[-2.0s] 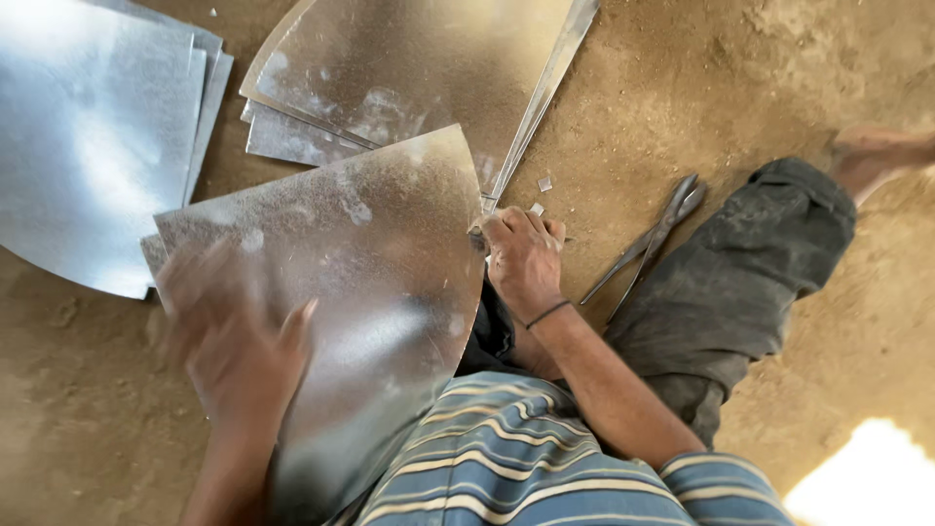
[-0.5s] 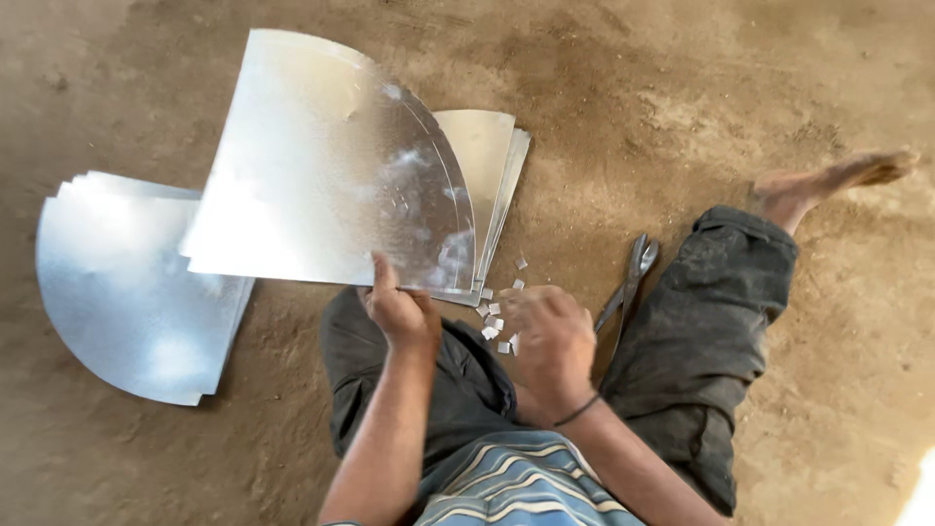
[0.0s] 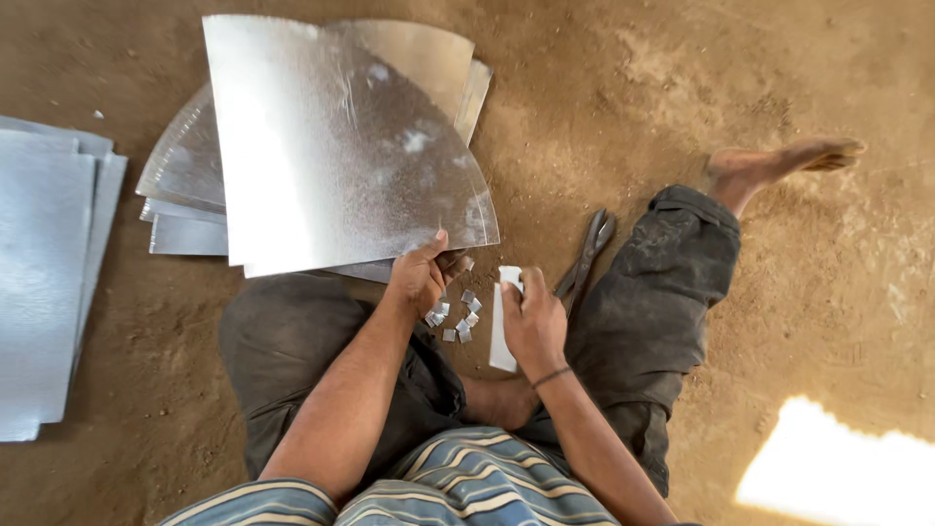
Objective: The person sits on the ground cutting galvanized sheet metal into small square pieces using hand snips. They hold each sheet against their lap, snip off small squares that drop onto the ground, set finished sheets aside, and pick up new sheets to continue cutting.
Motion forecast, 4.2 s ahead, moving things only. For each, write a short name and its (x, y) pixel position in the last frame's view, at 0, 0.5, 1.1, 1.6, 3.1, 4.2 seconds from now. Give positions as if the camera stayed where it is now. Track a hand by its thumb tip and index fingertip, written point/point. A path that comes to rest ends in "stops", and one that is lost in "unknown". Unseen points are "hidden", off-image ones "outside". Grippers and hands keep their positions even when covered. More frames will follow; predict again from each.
fan-shaped galvanized sheet: (333, 158) (339, 178) (338, 184) (339, 179) (367, 207) (379, 218)
long metal hand snips: (583, 266) (583, 266) (583, 266) (580, 276) (505, 280) (511, 282)
notched metal template strip: (504, 319) (487, 295) (517, 292) (511, 268) stops
left hand: (445, 226)/(451, 235) (439, 242)/(451, 249) (439, 243)/(446, 248) (454, 240)/(462, 244) (482, 235)/(484, 237) (485, 230)/(486, 229)
right hand: (505, 281)/(520, 277) (483, 257)/(494, 249) (511, 245)/(529, 240) (546, 262)/(589, 247) (496, 370)/(509, 315) (493, 363)/(498, 367)

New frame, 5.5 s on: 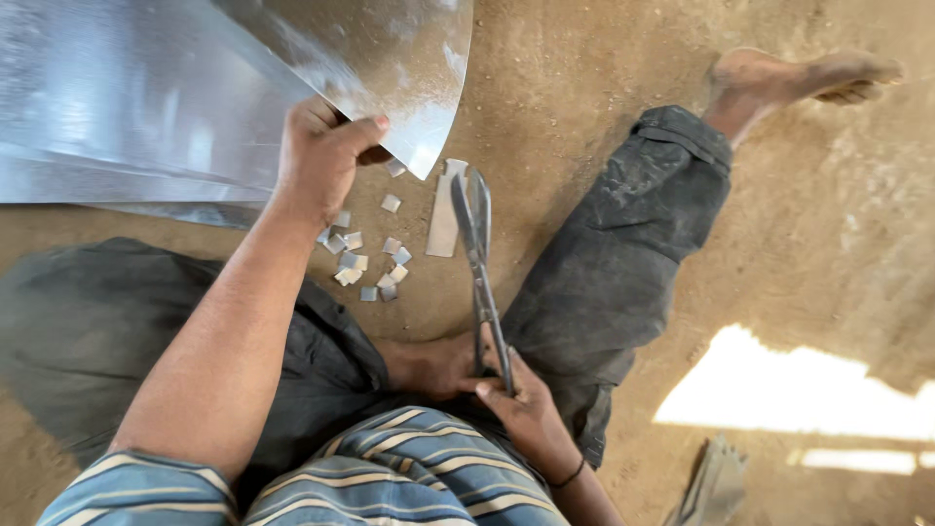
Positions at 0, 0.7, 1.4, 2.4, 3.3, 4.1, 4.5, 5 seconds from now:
fan-shaped galvanized sheet: (373, 51) (291, 37) (293, 90) (299, 101) (300, 89) (293, 82) (305, 42) outside
long metal hand snips: (481, 278) (357, 214) (346, 209) (337, 209) (337, 202) (321, 189) (353, 217) (492, 278)
left hand: (378, 106)/(378, 101) (293, 141)/(298, 153) (282, 145)/(288, 156) (276, 145)/(286, 159) (285, 137)/(289, 158) (286, 136)/(284, 151) (324, 234)/(302, 229) (318, 81)/(302, 103)
right hand: (484, 391)/(486, 333) (389, 313)/(386, 288) (389, 306)/(388, 257) (383, 301)/(383, 294) (382, 285)/(382, 243) (353, 286)/(368, 278) (379, 325)/(375, 309) (479, 367)/(472, 310)

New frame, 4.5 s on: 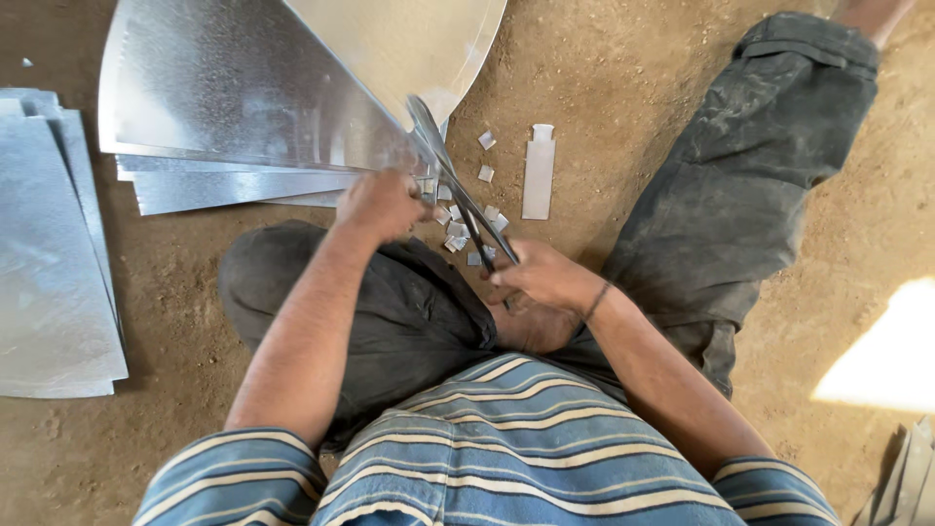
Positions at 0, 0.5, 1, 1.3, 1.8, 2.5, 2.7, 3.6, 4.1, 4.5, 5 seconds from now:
fan-shaped galvanized sheet: (406, 37) outside outside outside (194, 10) (279, 95) (292, 102) (313, 115) (323, 109) (314, 83) (352, 58)
long metal hand snips: (457, 187) (591, 231) (570, 228) (572, 227) (552, 226) (464, 171) (463, 168) (467, 166) (461, 167) (473, 202) (460, 191)
left hand: (435, 209)/(418, 208) (419, 77)/(409, 99) (140, 84)/(148, 80) (403, 44)/(419, 60) (307, 88)/(324, 85) (379, 124)/(384, 138) (369, 124)/(382, 137) (365, 123)/(378, 138) (367, 121)/(380, 137) (383, 101)/(376, 106) (361, 126)/(360, 120)
right hand: (488, 279)/(483, 269) (587, 316)/(575, 266) (572, 306)/(563, 260) (572, 308)/(567, 260) (555, 308)/(557, 265) (493, 256)/(494, 209) (487, 252)/(493, 210) (485, 261)/(496, 254) (472, 257)/(490, 255) (516, 308)/(501, 259) (520, 267)/(514, 227)

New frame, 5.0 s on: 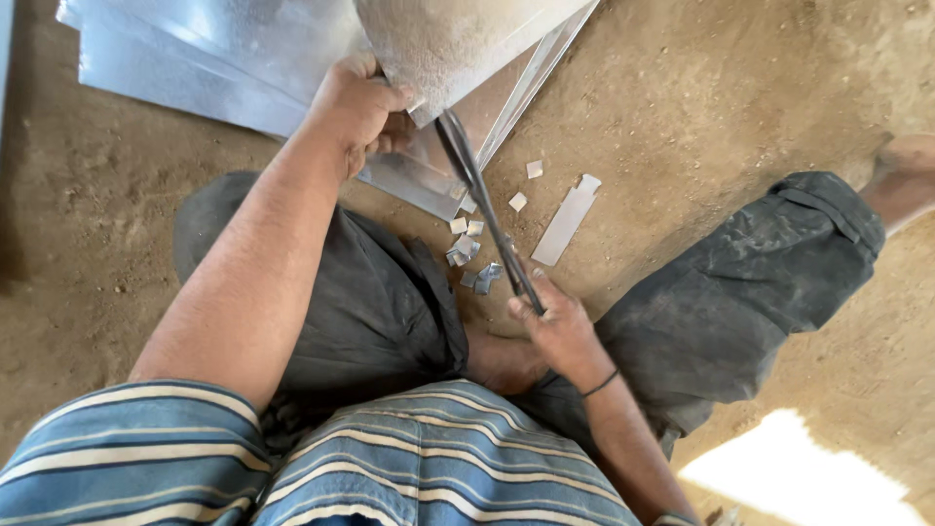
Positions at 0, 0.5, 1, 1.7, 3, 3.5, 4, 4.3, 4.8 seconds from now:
fan-shaped galvanized sheet: (460, 32) (449, 96) (434, 116) (413, 101) hidden hidden hidden hidden hidden
long metal hand snips: (482, 202) (473, 183) (474, 195) (458, 180) (434, 136) stops
left hand: (411, 89)/(410, 79) (420, 122)/(425, 134) (408, 114)/(410, 127) (400, 114)/(409, 124) (374, 30)/(388, 50) (375, 31)/(388, 47) (376, 34)/(389, 46) (375, 28)/(388, 44) (376, 23)/(387, 38)
right hand: (513, 306)/(522, 261) (515, 270)/(512, 230) (504, 283)/(502, 218) (490, 263)/(499, 250) (443, 234)/(448, 218) (444, 229)/(448, 219) (444, 229)/(448, 225) (447, 233)/(448, 227) (446, 218)/(445, 217)

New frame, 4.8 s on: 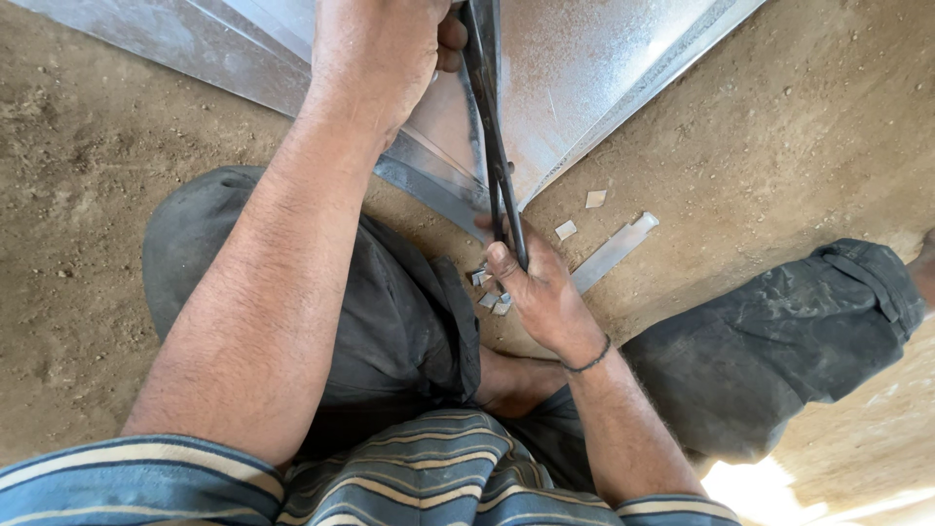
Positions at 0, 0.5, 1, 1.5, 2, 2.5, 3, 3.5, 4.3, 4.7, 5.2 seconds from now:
fan-shaped galvanized sheet: hidden hidden outside outside outside outside outside (702, 189) hidden hidden hidden
fan-shaped galvanized sheet: (533, 66) (533, 66) (533, 66) (533, 66) (533, 66) (533, 66) (533, 66) (533, 66) (533, 66) (533, 66) outside
long metal hand snips: (492, 129) (488, 125) (507, 115) (512, 117) (515, 107) (499, 79) (522, 94) (544, 344) (606, 288) (688, 291) (685, 303)
left hand: outside outside outside outside/(479, 15) outside/(479, 20) outside/(479, 11) (481, 69)/(461, 59) (538, 48)/(517, 55) unknown
right hand: (491, 247)/(479, 228) (477, 240)/(486, 248) (509, 256)/(502, 239) (540, 247)/(504, 238) (518, 248)/(506, 233) (493, 235)/(504, 226) (511, 249)/(515, 236) (537, 412)/(546, 385) (562, 311)/(547, 281) (644, 307)/(635, 280) (633, 306)/(622, 288)

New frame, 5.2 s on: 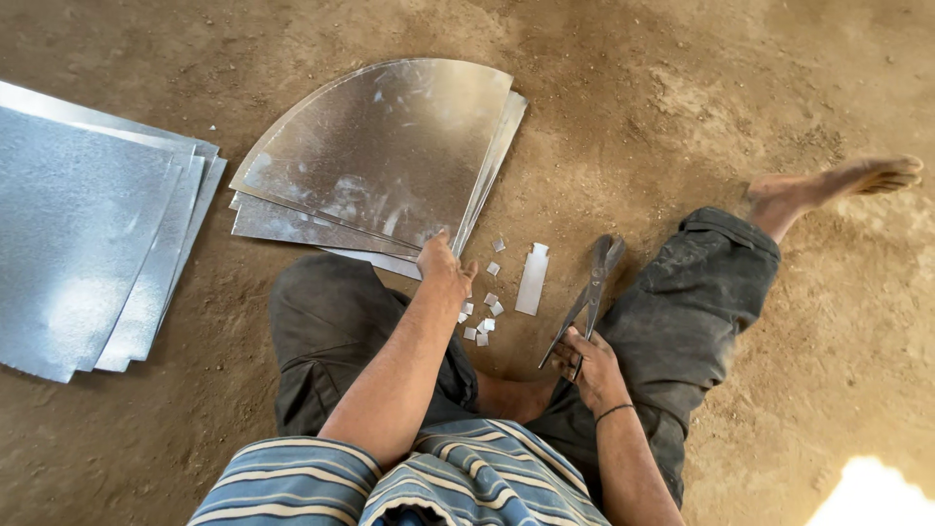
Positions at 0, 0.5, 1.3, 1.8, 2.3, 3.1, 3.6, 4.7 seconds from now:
fan-shaped galvanized sheet: (387, 153) (343, 131) (319, 260) (304, 266) (305, 269) (299, 269) (297, 271) (295, 280)
notched metal template strip: (532, 279) (532, 279) (533, 287) (529, 298) (539, 301) (533, 286) (489, 301) (455, 333)
left hand: (443, 226)/(446, 239) (335, 189)/(335, 199) (412, 322)/(437, 320) (415, 323)/(437, 322) (412, 324)/(438, 322) (410, 323)/(440, 321) (406, 323)/(436, 319) (412, 327)/(442, 325)
right hand: (570, 325)/(561, 321) (559, 315)/(579, 305) (527, 277)/(562, 260) (522, 276)/(547, 259) (534, 294)/(563, 272) (523, 286)/(553, 268) (509, 285)/(524, 286) (486, 335)/(461, 328)

